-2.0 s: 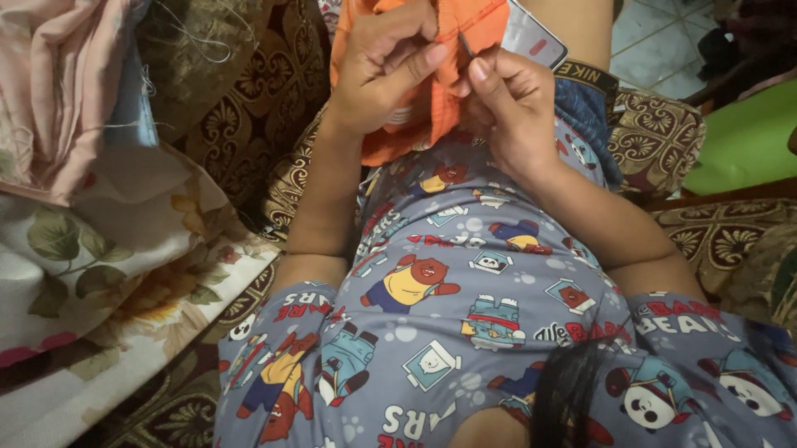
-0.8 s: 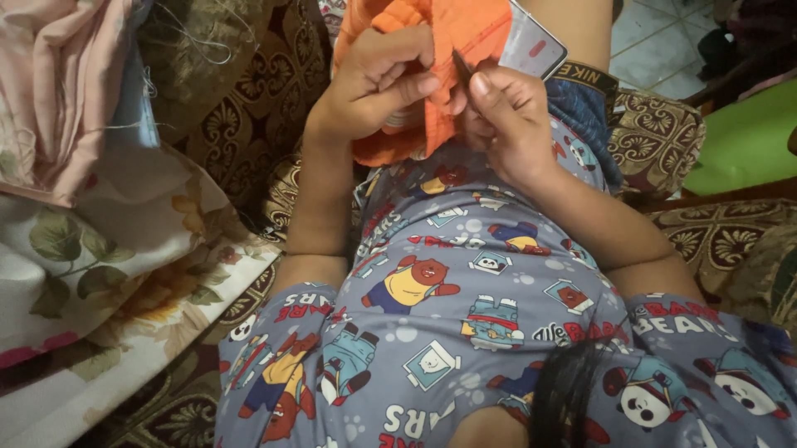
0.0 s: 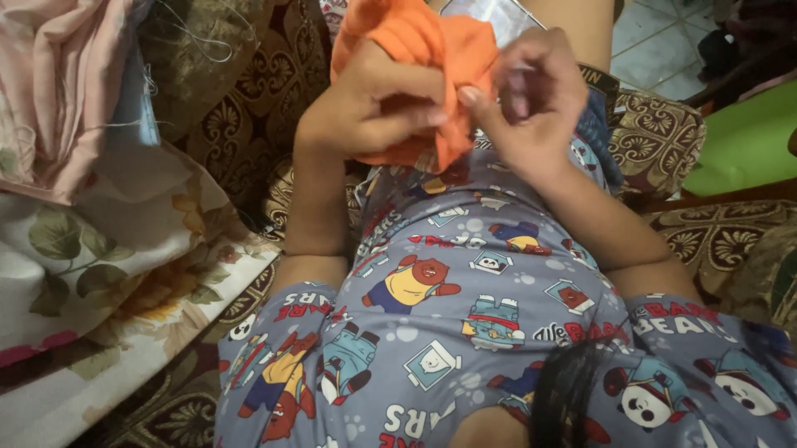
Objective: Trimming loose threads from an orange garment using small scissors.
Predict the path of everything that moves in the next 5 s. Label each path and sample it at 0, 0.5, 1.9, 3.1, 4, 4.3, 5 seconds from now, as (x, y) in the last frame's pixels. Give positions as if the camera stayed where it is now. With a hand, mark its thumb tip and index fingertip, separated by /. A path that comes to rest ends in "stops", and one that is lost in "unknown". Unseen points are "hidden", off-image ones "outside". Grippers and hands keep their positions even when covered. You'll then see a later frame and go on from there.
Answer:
small thread scissors: (514, 87) (511, 87) (500, 78) (464, 79) (465, 73) (467, 74) (462, 80)
left hand: (448, 114)/(431, 124) (394, 97)/(408, 77) (502, 84)/(440, 77) (435, 59)/(420, 76) (452, 79)/(418, 91) (451, 83)/(406, 92) (447, 93)/(406, 101)
right hand: (466, 85)/(505, 70) (478, 71)/(511, 61) (477, 88)/(462, 54) (480, 76)/(457, 111) (477, 83)/(468, 116) (479, 84)/(465, 117) (480, 88)/(465, 122)

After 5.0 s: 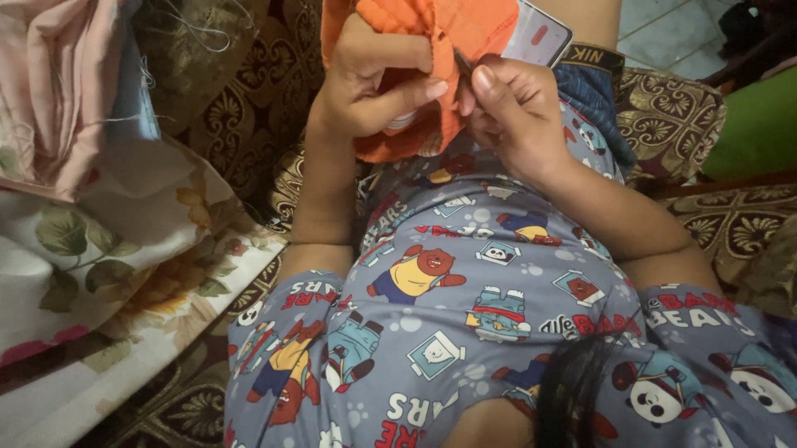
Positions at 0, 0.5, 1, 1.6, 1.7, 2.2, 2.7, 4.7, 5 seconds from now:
small thread scissors: (464, 67) (463, 71) (475, 82) (458, 77) (458, 77) (458, 80) (463, 79) (513, 75) (526, 61)
left hand: (448, 82)/(406, 91) (440, 81)/(411, 92) (448, 92)/(400, 96) (438, 91)/(388, 97) (439, 92)/(391, 100) (442, 97)/(392, 106) (444, 100)/(392, 101) unknown
right hand: (483, 75)/(468, 111) (482, 75)/(464, 113) (489, 74)/(469, 110) (476, 77)/(460, 116) (475, 78)/(459, 117) (475, 82)/(460, 120) (480, 84)/(467, 122) (469, 63)/(491, 81) (481, 39)/(515, 68)

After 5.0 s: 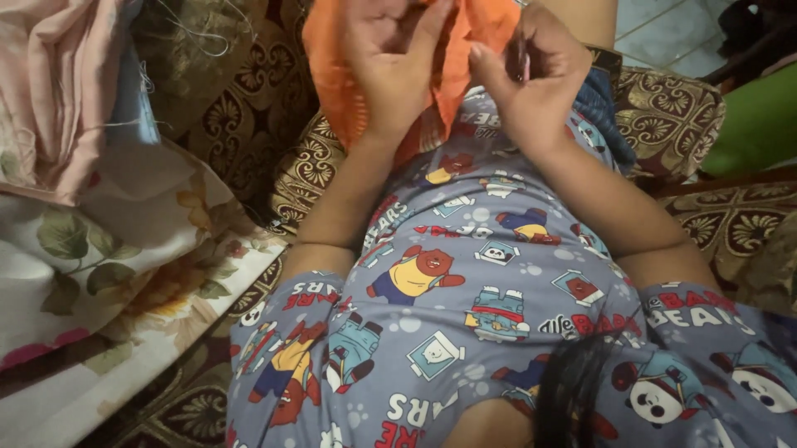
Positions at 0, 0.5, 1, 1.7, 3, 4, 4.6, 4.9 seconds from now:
orange garment: (442, 62) (428, 82) (439, 72) (433, 73) (435, 57) (441, 57) stops
small thread scissors: (522, 60) (510, 58) (536, 31) (472, 67) (463, 60) (472, 54) stops
left hand: (443, 5)/outside (463, 43)/(422, 53) (454, 34)/(427, 51) (426, 44)/(402, 55) (439, 63)/(413, 68) (444, 58)/(429, 64) (442, 56)/(433, 59) (446, 61)/(431, 65)
right hand: (477, 38)/(511, 67) (456, 42)/(485, 61) (479, 31)/(502, 39) (490, 62)/(472, 106) (470, 66)/(468, 100) (485, 61)/(493, 109) (491, 60)/(491, 106) (491, 57)/(493, 105)

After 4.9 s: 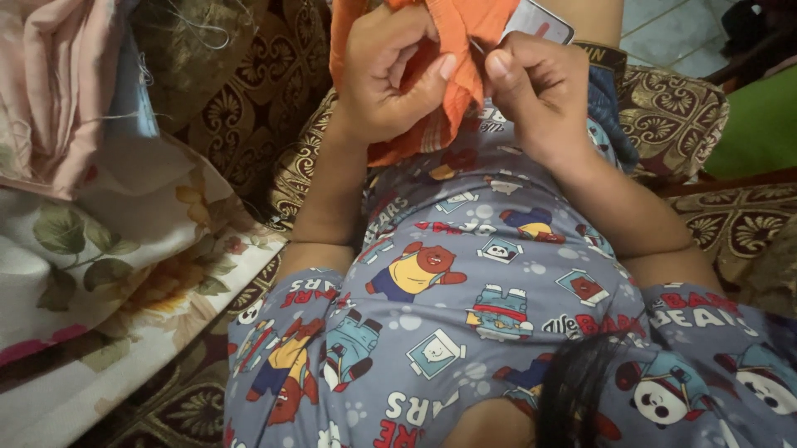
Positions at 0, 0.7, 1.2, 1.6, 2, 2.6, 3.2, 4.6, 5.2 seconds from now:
orange garment: (451, 56) (451, 29) (449, 36) (444, 40) (445, 40) (445, 46) (447, 38) (440, 69) (442, 67)
left hand: (452, 58)/(437, 63) (464, 57)/(458, 60) (457, 63)/(446, 70) (453, 66)/(444, 69) (454, 67)/(455, 63) (447, 71)/(447, 77) (448, 74)/(435, 81) (430, 84)/(399, 95) (443, 88)/(405, 96)
right hand: (497, 55)/(498, 104) (499, 48)/(494, 104) (497, 61)/(499, 112) (497, 62)/(502, 111) (497, 68)/(503, 113) (495, 73)/(490, 111) (489, 68)/(496, 109) unknown

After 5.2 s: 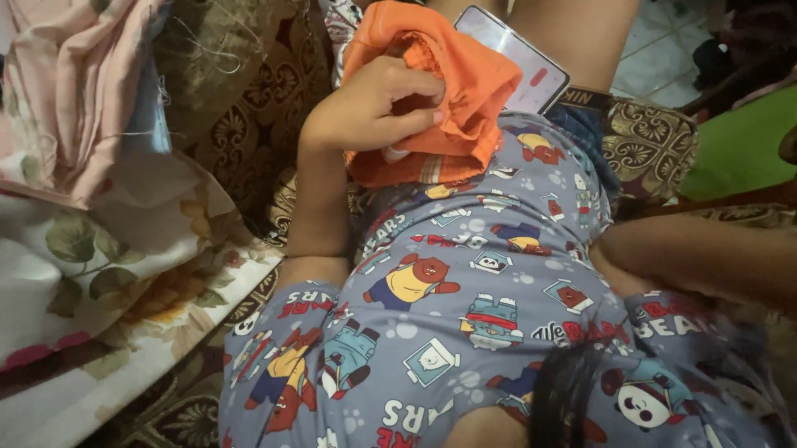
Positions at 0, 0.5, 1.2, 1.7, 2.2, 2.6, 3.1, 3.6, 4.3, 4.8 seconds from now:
orange garment: (442, 93) (447, 93) (450, 92) (444, 84) (443, 91) (451, 83) (451, 79) (440, 79) (444, 79) (447, 77)
small thread scissors: hidden hidden hidden (486, 22) (537, 78) (567, 68) (557, 121) (480, 105) (480, 115) (480, 103)
left hand: (443, 112)/(407, 118) (447, 112)/(415, 119) (450, 85)/(429, 96) (456, 100)/(432, 108) (478, 65)/(437, 75) (475, 98)/(472, 87) (471, 91)/(456, 98) (441, 98)/(430, 108) (447, 107)/(410, 125) (454, 113)/(425, 128)

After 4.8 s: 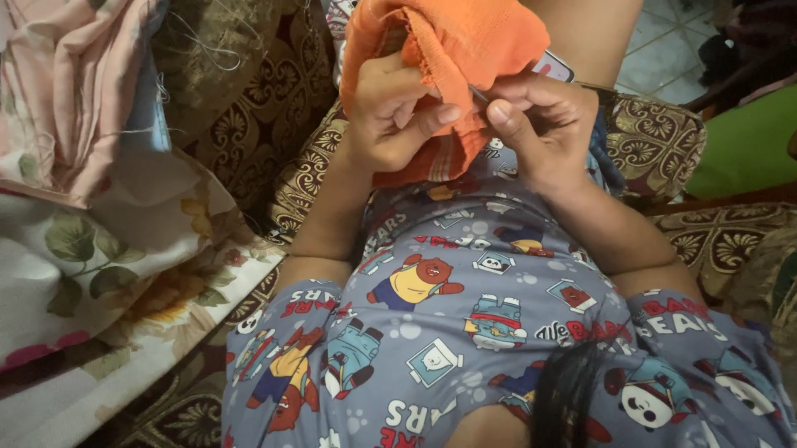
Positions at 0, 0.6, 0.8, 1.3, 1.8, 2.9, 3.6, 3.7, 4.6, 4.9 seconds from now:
small thread scissors: (482, 96) (483, 94) (484, 96) (483, 93) (485, 93) (484, 97) (481, 97) (481, 99) (475, 108) (508, 127)
left hand: (455, 106)/(426, 121) (457, 109)/(450, 111) (453, 108)/(437, 113) (459, 110)/(450, 114) (459, 114)/(444, 117) (454, 121)/(437, 121) (460, 126)/(449, 127) (462, 128)/(448, 130) (445, 126)/(445, 123) (439, 131)/(430, 125)
right hand: (496, 103)/(487, 106) (498, 101)/(485, 97) (498, 104)/(481, 92) (496, 100)/(488, 103) (503, 100)/(486, 104) (498, 102)/(481, 108) (499, 103)/(480, 107) (495, 106)/(479, 109) (491, 113)/(470, 107) (469, 143)/(465, 124)

